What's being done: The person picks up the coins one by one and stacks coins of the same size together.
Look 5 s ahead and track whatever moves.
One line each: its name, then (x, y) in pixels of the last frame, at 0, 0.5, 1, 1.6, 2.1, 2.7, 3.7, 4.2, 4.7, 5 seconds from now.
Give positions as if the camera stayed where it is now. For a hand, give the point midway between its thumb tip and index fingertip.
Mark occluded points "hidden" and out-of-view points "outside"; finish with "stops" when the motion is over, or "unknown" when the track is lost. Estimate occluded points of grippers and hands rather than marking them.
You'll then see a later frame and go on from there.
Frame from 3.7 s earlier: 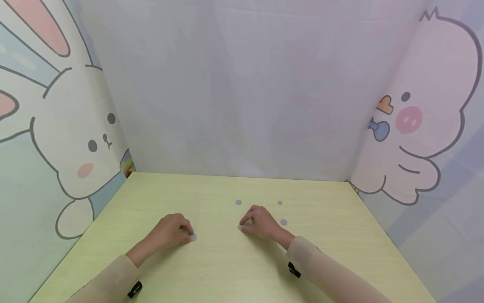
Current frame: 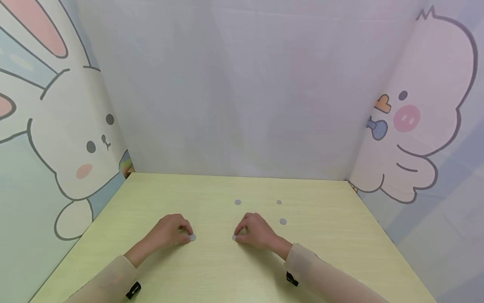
left hand: (189, 243) (189, 243) (188, 242) (190, 242) (198, 236) (216, 238) (231, 240) stops

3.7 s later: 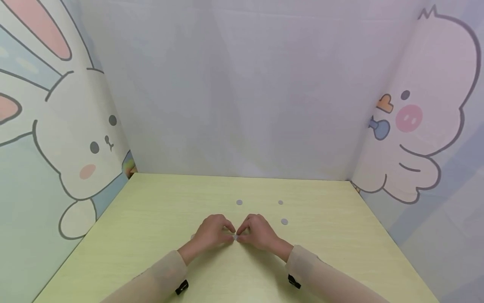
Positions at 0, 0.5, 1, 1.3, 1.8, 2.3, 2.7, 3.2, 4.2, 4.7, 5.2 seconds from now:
right hand: (236, 241) (236, 241) (236, 241) (236, 241) (236, 241) (241, 240) (256, 225) (277, 206) (285, 204) stops

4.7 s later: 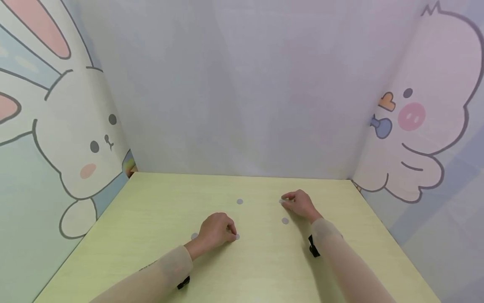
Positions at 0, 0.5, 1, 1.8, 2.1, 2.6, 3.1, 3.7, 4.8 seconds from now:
small silver coin: (281, 201) (282, 202) (281, 201) (282, 202) (282, 203) (282, 204) (281, 207) (278, 209) (261, 221)
right hand: (283, 202) (283, 203) (283, 203) (282, 204) (283, 205) (284, 206) (283, 208) (280, 211) (263, 223)

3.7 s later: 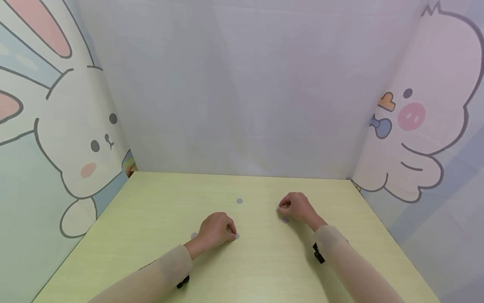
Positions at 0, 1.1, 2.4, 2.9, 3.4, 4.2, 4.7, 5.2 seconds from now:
small silver coin: (278, 209) (261, 220) (240, 233) stops
right hand: (280, 211) (263, 223) (243, 236) stops

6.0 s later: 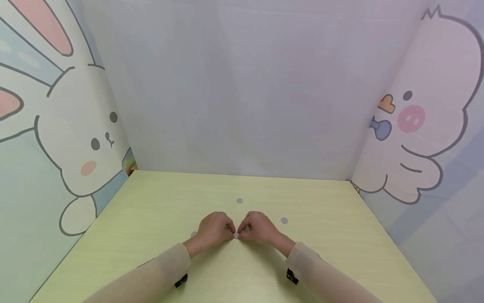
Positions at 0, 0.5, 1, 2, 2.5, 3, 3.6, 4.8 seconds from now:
right hand: (238, 239) (238, 239) (237, 239) (238, 239) (238, 239) (239, 238) (248, 221) (241, 203)

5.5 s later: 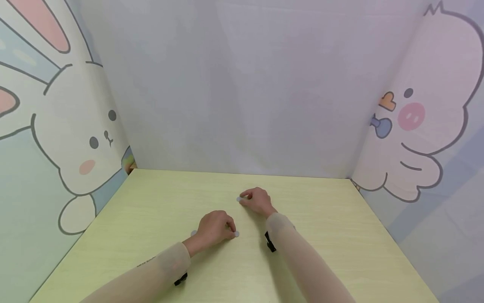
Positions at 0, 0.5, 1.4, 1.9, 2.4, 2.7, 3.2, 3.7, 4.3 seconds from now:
medium silver coin: (239, 199) (239, 199) (245, 206) (249, 212) (255, 219) (257, 222) (260, 226) (263, 231) (263, 233)
right hand: (239, 200) (239, 201) (244, 208) (249, 215) (254, 222) (257, 225) (260, 229) (263, 234) (264, 237)

